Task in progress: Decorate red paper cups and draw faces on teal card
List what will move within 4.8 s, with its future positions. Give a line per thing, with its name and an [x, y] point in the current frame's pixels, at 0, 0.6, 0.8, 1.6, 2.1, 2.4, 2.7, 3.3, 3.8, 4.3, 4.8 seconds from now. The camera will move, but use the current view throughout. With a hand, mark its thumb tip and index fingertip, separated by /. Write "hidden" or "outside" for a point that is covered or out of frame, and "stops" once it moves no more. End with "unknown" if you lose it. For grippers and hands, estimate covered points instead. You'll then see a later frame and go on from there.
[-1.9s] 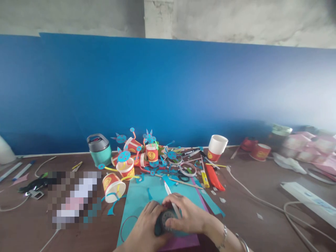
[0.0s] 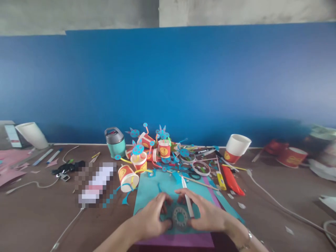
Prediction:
white marker with red end: [187, 196] [189, 186] [202, 193] [197, 220] [196, 222] [195, 222] [195, 223] [193, 221] [193, 215] [193, 216] [195, 217]
small clear tape roll: [181, 216] [179, 197] stops
left hand: [167, 224]/[172, 207] [163, 195]/[165, 195] [165, 195]/[170, 193] stops
right hand: [190, 225]/[175, 193] [182, 202]/[183, 180] [192, 185]/[187, 192] [185, 219]/[192, 221] [185, 221]/[192, 224] [184, 221]/[191, 223] [184, 222]/[191, 225] [182, 219]/[190, 222] [183, 211]/[190, 216] [183, 210]/[191, 216] [185, 212]/[193, 217]

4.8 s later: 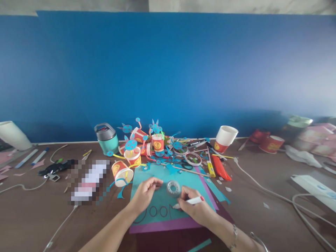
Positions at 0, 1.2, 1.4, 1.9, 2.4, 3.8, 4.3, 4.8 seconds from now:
white marker with red end: [188, 203] [191, 204] [191, 205] [189, 203] [190, 198] [192, 200] [192, 203] [191, 196]
right hand: [179, 200]/[186, 203] [184, 203]/[189, 206] [184, 204]/[188, 206] [182, 202]/[187, 205] [182, 194]/[188, 200] [186, 199]/[190, 202] [186, 203]/[190, 204] [185, 194]/[190, 196]

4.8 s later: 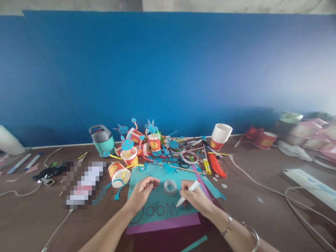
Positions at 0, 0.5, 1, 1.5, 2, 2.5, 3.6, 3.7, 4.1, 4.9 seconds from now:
white marker with red end: [187, 194] [183, 186] [170, 192] [161, 193] [158, 201] [156, 203] [155, 204] [154, 204] [156, 202] [158, 203]
left hand: [156, 183]/[160, 183] [150, 175]/[154, 174] stops
right hand: [181, 192]/[186, 194] [174, 183]/[178, 187] [162, 189]/[166, 194] [151, 188]/[157, 193] [150, 200]/[155, 202] [149, 204]/[153, 206] [147, 204]/[152, 206] [147, 204]/[152, 205] [149, 201]/[153, 203] [152, 205]/[155, 205]

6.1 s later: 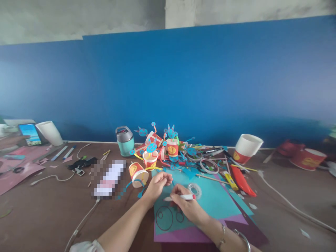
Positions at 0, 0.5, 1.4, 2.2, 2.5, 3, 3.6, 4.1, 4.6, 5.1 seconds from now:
white marker with red end: [180, 198] [188, 203] [187, 204] [189, 204] [189, 204] [188, 206] [192, 195] [189, 202] stops
left hand: [170, 178]/[172, 178] [175, 174]/[177, 173] stops
right hand: [172, 195]/[174, 199] [179, 201]/[184, 203] [179, 203]/[182, 205] [183, 201]/[186, 203] [183, 202]/[185, 205] [181, 204]/[183, 206] [182, 189]/[186, 196] [181, 199]/[184, 202] stops

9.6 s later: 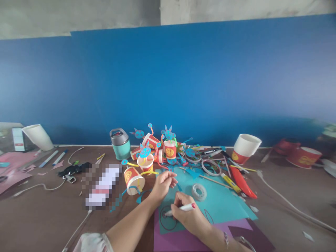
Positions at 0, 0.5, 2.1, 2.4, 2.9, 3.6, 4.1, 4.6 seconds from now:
white marker with red end: [180, 210] [180, 209] [187, 196] [187, 213] [190, 209] stops
right hand: [173, 206]/[178, 210] [174, 205]/[178, 208] [178, 189]/[184, 197] [180, 210]/[183, 212] [181, 205]/[186, 210] [179, 203]/[184, 208] [181, 204]/[185, 208] [182, 205]/[186, 208]

